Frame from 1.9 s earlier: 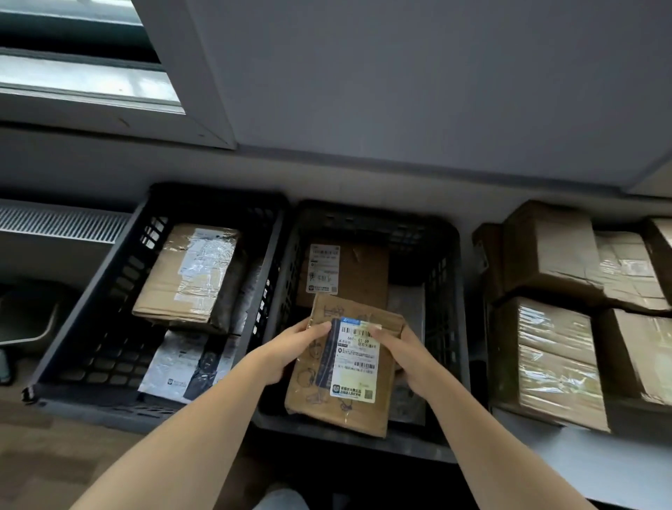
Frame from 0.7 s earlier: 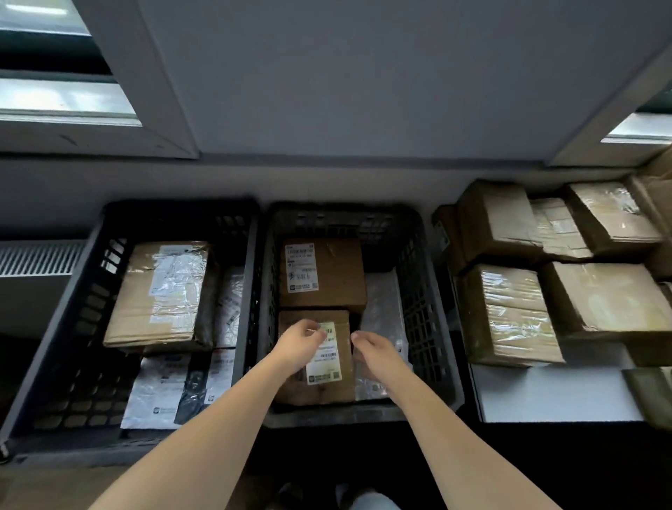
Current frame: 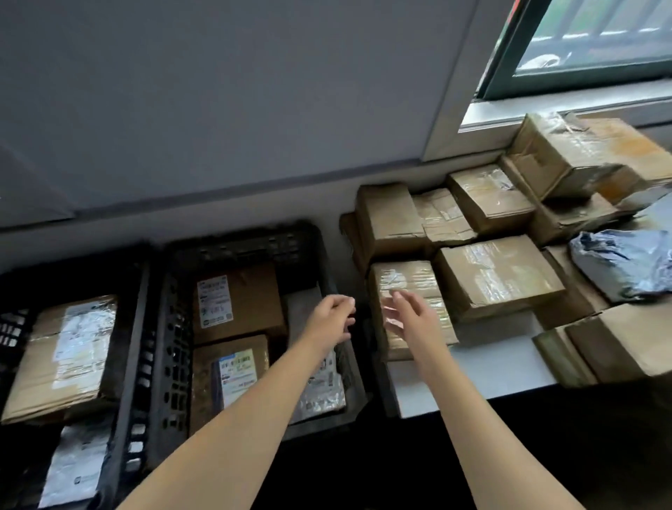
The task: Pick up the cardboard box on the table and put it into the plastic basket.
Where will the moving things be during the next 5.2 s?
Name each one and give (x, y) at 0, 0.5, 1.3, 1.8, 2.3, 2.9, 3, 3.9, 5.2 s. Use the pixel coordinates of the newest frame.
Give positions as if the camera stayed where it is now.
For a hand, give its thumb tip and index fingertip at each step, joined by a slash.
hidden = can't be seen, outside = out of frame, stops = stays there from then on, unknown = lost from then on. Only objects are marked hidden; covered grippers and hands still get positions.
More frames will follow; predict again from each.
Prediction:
taped cardboard box with handwritten label: (411, 305) (407, 309) (303, 255) outside hidden hidden hidden hidden hidden
left hand: (349, 299)/(353, 304) (395, 318)/(386, 319) (221, 238)/(233, 235) unknown
right hand: (394, 296)/(388, 294) (440, 330)/(443, 322) (307, 255)/(326, 233) unknown

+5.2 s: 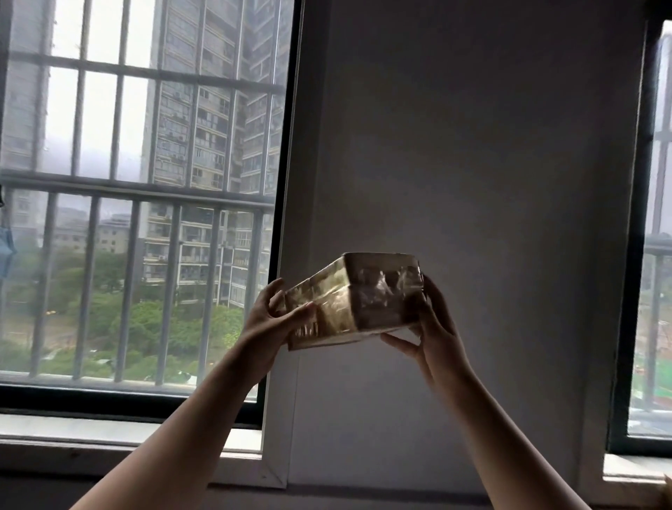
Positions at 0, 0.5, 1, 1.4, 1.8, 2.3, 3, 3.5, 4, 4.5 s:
taped cardboard box with handwritten label: (352, 299) (349, 309) (350, 297) (354, 295) (365, 318) (363, 323) (349, 309) (362, 380) outside outside
left hand: (318, 313)/(296, 281) (317, 312)/(296, 282) (309, 333)/(295, 291) (304, 332)/(293, 301) (315, 317)/(310, 309) (312, 308)/(312, 301) (311, 318)/(273, 292) (355, 378)/(333, 353) outside outside
right hand: (411, 295)/(409, 275) (407, 291)/(389, 292) (388, 340)/(401, 290) (400, 346)/(413, 304) (405, 330)/(424, 297) (401, 329)/(416, 298) (398, 345)/(419, 321) (382, 380)/(388, 349) outside outside

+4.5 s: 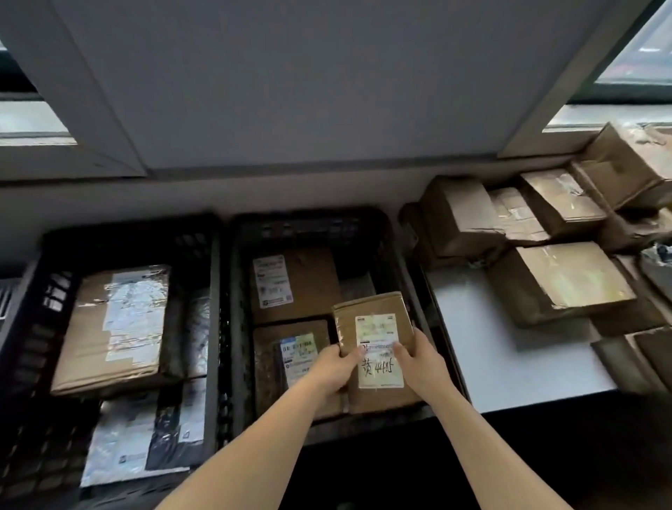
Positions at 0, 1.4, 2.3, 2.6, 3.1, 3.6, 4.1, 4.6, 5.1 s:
taped cardboard box with handwritten label: (377, 350) (395, 361) hidden hidden hidden hidden hidden hidden hidden
oblong cardboard box with white label: (658, 355) (658, 355) outside outside outside (579, 197) outside hidden hidden
left hand: (362, 345)/(361, 354) (461, 281)/(460, 288) outside/(670, 320) outside outside (611, 125)/(564, 141) outside unknown
right hand: (395, 341)/(399, 329) (483, 306)/(470, 307) outside outside outside outside/(647, 206) outside unknown

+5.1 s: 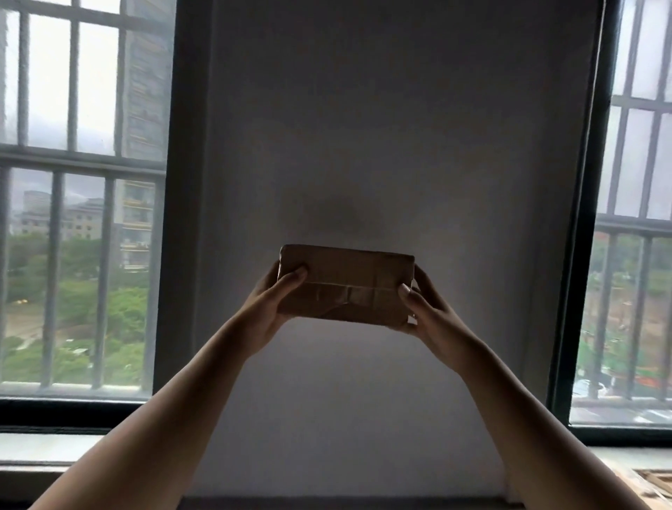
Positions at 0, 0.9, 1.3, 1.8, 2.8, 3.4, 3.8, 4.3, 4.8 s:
oblong cardboard box with white label: (345, 285) (340, 293) (329, 296) (320, 302) (347, 310) (324, 319) (329, 334) (336, 301) (338, 316)
left hand: (313, 272)/(312, 260) (334, 282)/(304, 252) (335, 304)/(314, 257) (319, 307)/(309, 270) (295, 281)/(300, 269) (292, 303)/(303, 296) (294, 290)/(325, 320) (314, 340)/(309, 278) (313, 368)/(298, 281)
right hand: (392, 290)/(395, 260) (354, 303)/(396, 255) (351, 307)/(371, 267) (355, 305)/(367, 278) (385, 313)/(412, 269) (339, 335)/(367, 286) (347, 346)/(370, 300) (368, 361)/(375, 325) (352, 360)/(371, 318)

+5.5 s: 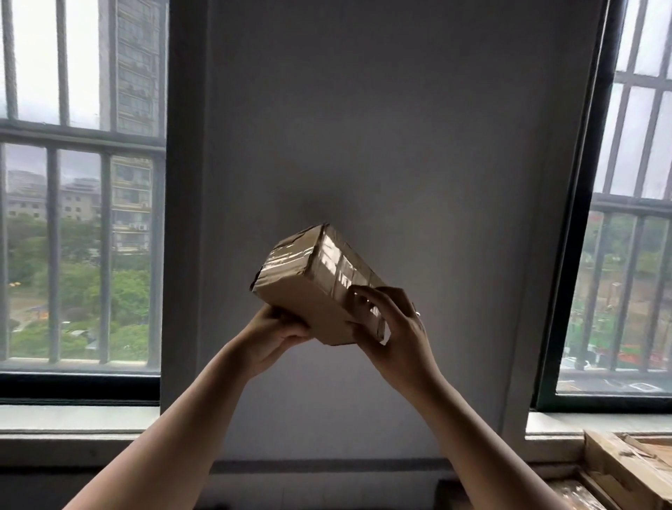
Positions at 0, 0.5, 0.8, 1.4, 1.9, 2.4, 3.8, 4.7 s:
oblong cardboard box with white label: (320, 284) (332, 310) (365, 324) (357, 322) (346, 350) (372, 497) outside outside
left hand: (309, 335)/(318, 309) (306, 278)/(319, 295) (313, 275)/(334, 290) (337, 287)/(332, 293) (324, 320)/(318, 317) (358, 475)/(345, 471) outside outside
right hand: (355, 326)/(356, 289) (352, 370)/(373, 280) (378, 318)/(393, 288) (386, 298)/(379, 295) (362, 350)/(369, 332) (383, 480)/(385, 485) outside outside

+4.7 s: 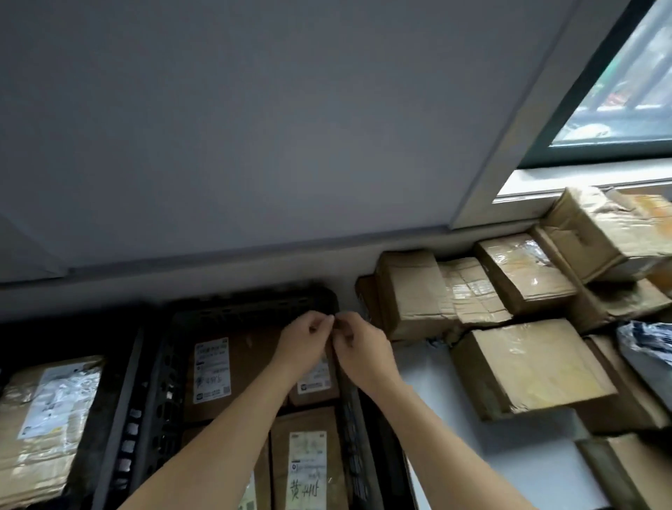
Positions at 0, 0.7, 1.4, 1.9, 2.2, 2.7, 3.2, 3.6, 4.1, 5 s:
small flat cardboard box: (632, 471) (632, 471) (633, 468) (596, 479) (628, 486) (292, 235) hidden hidden hidden hidden
left hand: (330, 315)/(335, 321) (649, 381)/(645, 393) (631, 455)/(588, 428) (596, 471)/(574, 434) (640, 496)/(573, 418) (226, 230)/(215, 187) unknown
right hand: (336, 331)/(335, 313) outside outside outside outside (384, 277)/(378, 260) unknown

